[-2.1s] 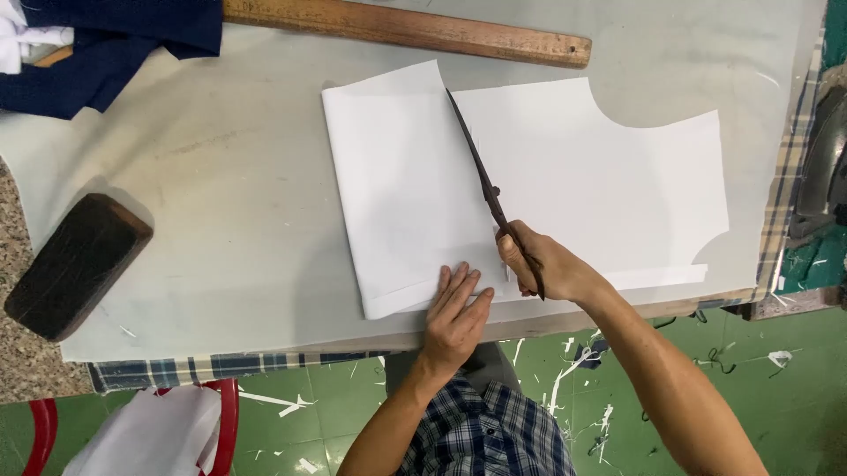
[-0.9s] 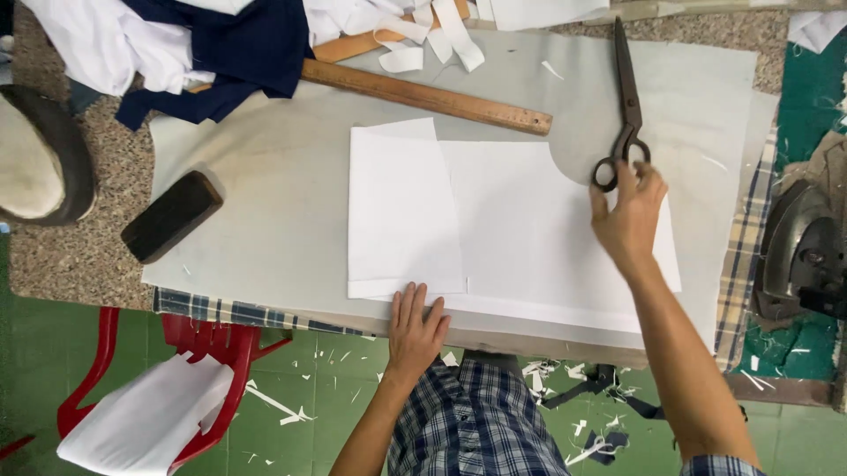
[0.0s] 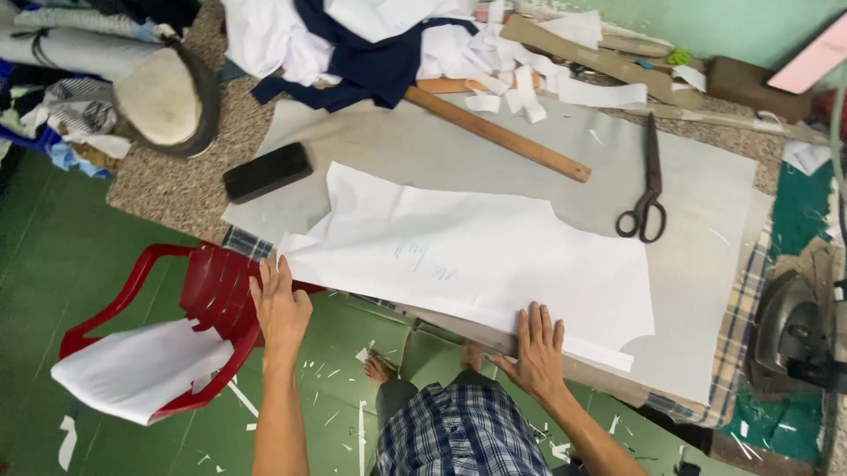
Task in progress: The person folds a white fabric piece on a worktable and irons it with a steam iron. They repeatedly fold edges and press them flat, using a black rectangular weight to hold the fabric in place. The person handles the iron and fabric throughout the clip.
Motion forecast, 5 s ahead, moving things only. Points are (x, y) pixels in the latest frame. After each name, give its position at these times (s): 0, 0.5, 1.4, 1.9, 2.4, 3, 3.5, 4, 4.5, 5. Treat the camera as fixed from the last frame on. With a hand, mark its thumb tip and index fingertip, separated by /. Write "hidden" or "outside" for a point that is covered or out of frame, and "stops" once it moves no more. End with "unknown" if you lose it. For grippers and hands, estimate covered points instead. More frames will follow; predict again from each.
white fabric shirt panel: (470, 262) (229, 322) (122, 420) (139, 398) (170, 344) stops
white fabric shirt panel: (390, 13) (390, 13) (390, 13) (390, 13) (390, 13) (390, 13) (390, 13) (390, 13) outside (462, 206)
left hand: (289, 297)/(281, 259) (88, 445)/(85, 436) outside (47, 468)/outside (162, 403)/(163, 409) (378, 257)/(367, 228) (433, 215)/(421, 189) (311, 181)/(283, 155) (293, 180)/(271, 152) (310, 174)/(280, 146)
right hand: (490, 357)/(521, 309) (332, 295)/(327, 281) (88, 314)/(102, 307) (141, 297)/(131, 281) (253, 312)/(256, 292) (525, 286)/(535, 264) (624, 188)/(655, 181) (499, 166)/(517, 148) (372, 43)/(367, 48) (558, 254)/(579, 257)

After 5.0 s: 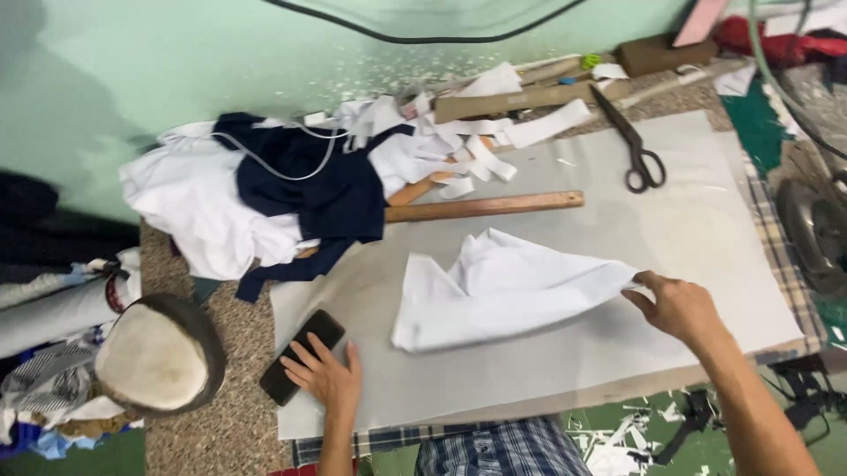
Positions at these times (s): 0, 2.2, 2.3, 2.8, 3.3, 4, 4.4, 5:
white fabric shirt panel: (503, 291) (495, 468) outside (530, 355) (550, 350) (538, 360) (538, 363) (545, 364)
black rectangular weight: (302, 357) (315, 304) stops
left hand: (351, 345)/(307, 336) outside outside (413, 363)/(386, 353) (455, 417)/(416, 406) (482, 389)/(459, 365) (391, 368)/(356, 361) (420, 429)/(382, 421)
right hand: (624, 293)/(638, 281) (777, 453)/(750, 442) (788, 429)/(775, 427) (691, 326)/(715, 301) (745, 376)/(766, 347) (666, 378)/(673, 340) (671, 373)/(678, 336) (678, 383)/(686, 347)

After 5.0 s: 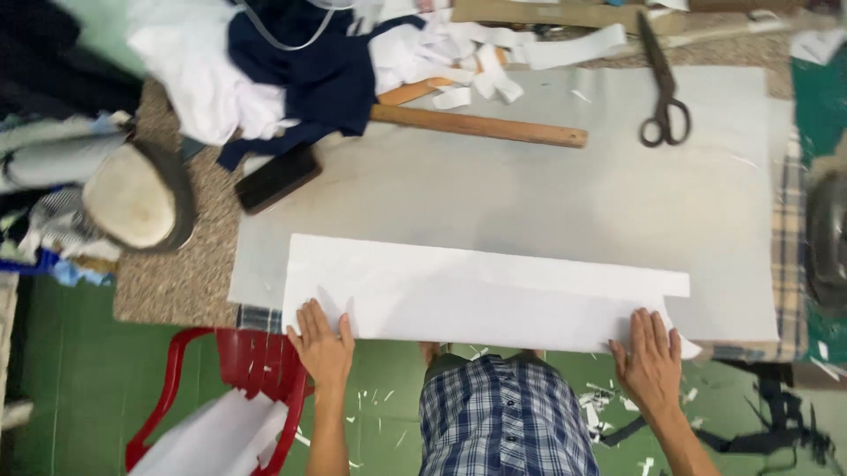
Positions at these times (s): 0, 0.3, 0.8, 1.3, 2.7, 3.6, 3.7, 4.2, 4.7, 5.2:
black rectangular weight: (278, 178) (278, 178) (278, 178) (278, 178) (278, 178) (322, 184) (345, 189) (512, 179) (581, 177) (574, 179)
steam iron: (827, 241) (827, 241) (827, 241) (839, 236) (333, 254) (659, 278) (700, 276) outside outside outside
left hand: (346, 317)/(313, 301) (359, 319)/(330, 293) (517, 318)/(490, 284) (682, 373)/(658, 325) (303, 294)/(274, 282) (356, 208)/(319, 189) (381, 212)/(342, 192) (535, 218)/(509, 191) (594, 228)/(576, 189) (697, 466)/(712, 442)
right hand: (613, 345)/(635, 314) (660, 368)/(690, 347) outside outside (275, 261)/(302, 244) (638, 257)/(667, 257) (697, 254)/(725, 254) outside outside (729, 313)/(740, 294)

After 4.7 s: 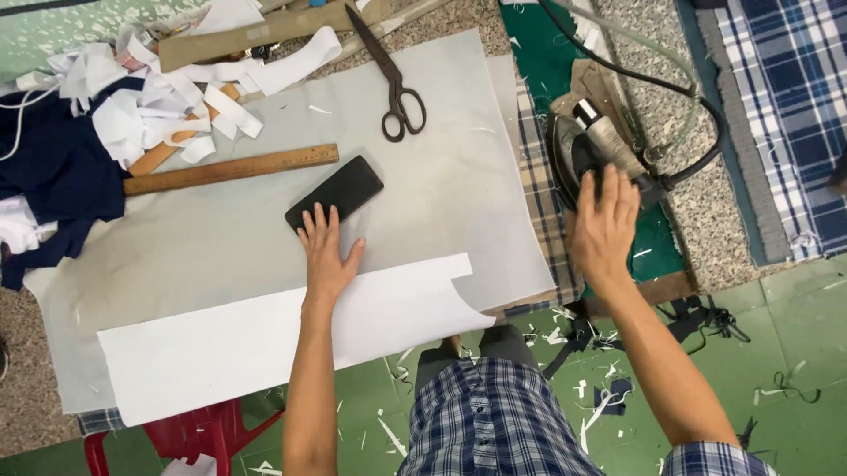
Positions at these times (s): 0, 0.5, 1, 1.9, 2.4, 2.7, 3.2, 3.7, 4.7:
steam iron: (598, 159) (598, 159) (598, 159) (598, 159) (598, 159) (598, 159) (598, 159) (598, 159) (552, 239)
left hand: (362, 240)/(334, 208) outside/(403, 454) (445, 371)/(460, 341) (402, 281)/(391, 273) (414, 277)/(401, 274) (395, 286)/(392, 284) (355, 315)/(336, 298) (483, 295)/(451, 268) (490, 293)/(453, 264)
right hand: (574, 204)/(585, 177) (497, 283)/(499, 263) (514, 160)/(508, 136) (452, 264)/(448, 254) (448, 265)/(444, 250) (451, 270)/(450, 270) (461, 272)/(454, 270) (514, 224)/(504, 217) (552, 257)/(545, 220)

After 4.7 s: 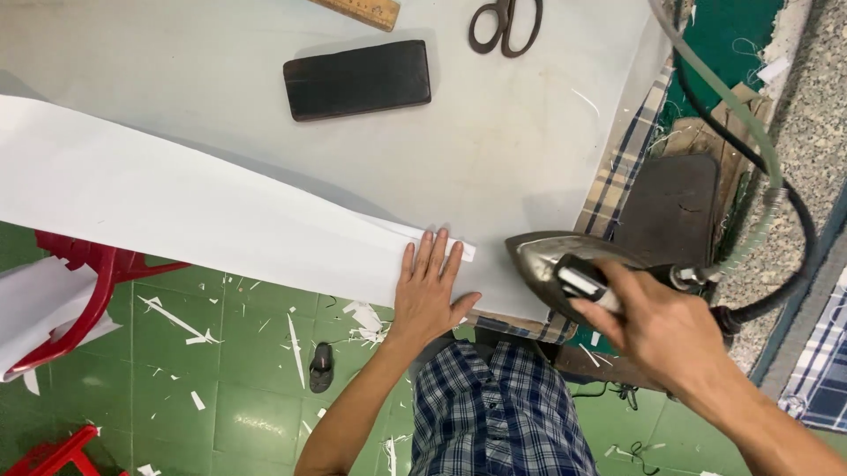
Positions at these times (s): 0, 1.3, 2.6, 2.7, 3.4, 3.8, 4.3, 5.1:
white fabric shirt panel: (225, 212) (218, 202) (174, 205) (172, 205) (140, 197) (134, 199) (140, 196) (124, 210)
steam iron: (596, 284) (541, 267) (507, 253) (504, 252) (466, 236) (466, 235) (459, 233) (423, 223)
left hand: (482, 293)/(460, 240) (446, 282)/(430, 236) (409, 266)/(393, 220) (409, 266)/(393, 219) (367, 251)/(347, 207) (371, 257)/(354, 210) (375, 259)/(359, 211) (325, 241)/(296, 195)
right hand: (586, 308)/(601, 259) (512, 291)/(524, 254) (475, 277)/(488, 238) (472, 276)/(485, 237) (438, 263)/(448, 225) (440, 264)/(449, 225) (435, 262)/(441, 224) (484, 280)/(435, 242)

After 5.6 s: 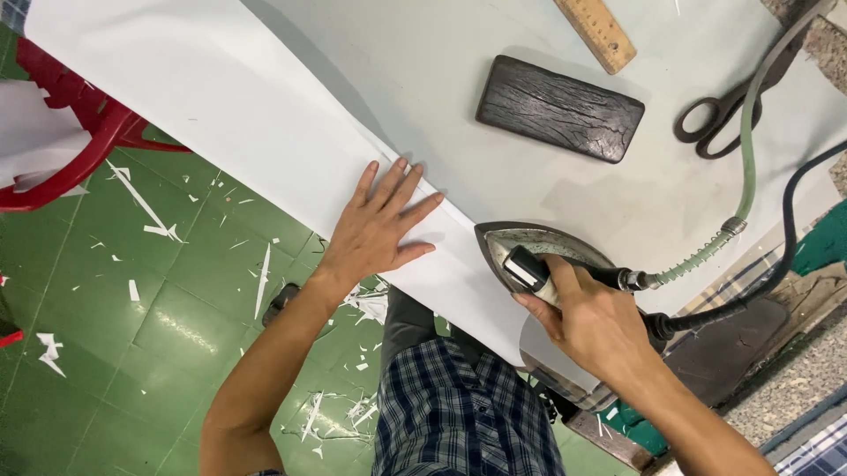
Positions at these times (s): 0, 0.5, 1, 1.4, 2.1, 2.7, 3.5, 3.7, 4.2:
white fabric shirt panel: (285, 145) (273, 141) (263, 139) (260, 136) (249, 127) (249, 124) (239, 125) (242, 126) (293, 145)
steam iron: (556, 278) (528, 249) (527, 248) (524, 244) (491, 216) (491, 215) (460, 187) (452, 176) (455, 184)
left hand: (440, 247)/(445, 194) (434, 240)/(437, 186) (405, 222)/(404, 164) (405, 217)/(404, 163) (369, 185)/(368, 125) (369, 183)/(367, 123) (366, 172)/(363, 122) (365, 172)/(359, 114) (366, 171)/(338, 95)
right hand: (523, 303)/(550, 262) (489, 265)/(519, 235) (489, 265)/(519, 231) (484, 262)/(515, 229) (446, 227)/(480, 197) (447, 227)/(478, 195) (408, 193)/(446, 163) (396, 178)/(434, 155) (616, 177)/(619, 165)

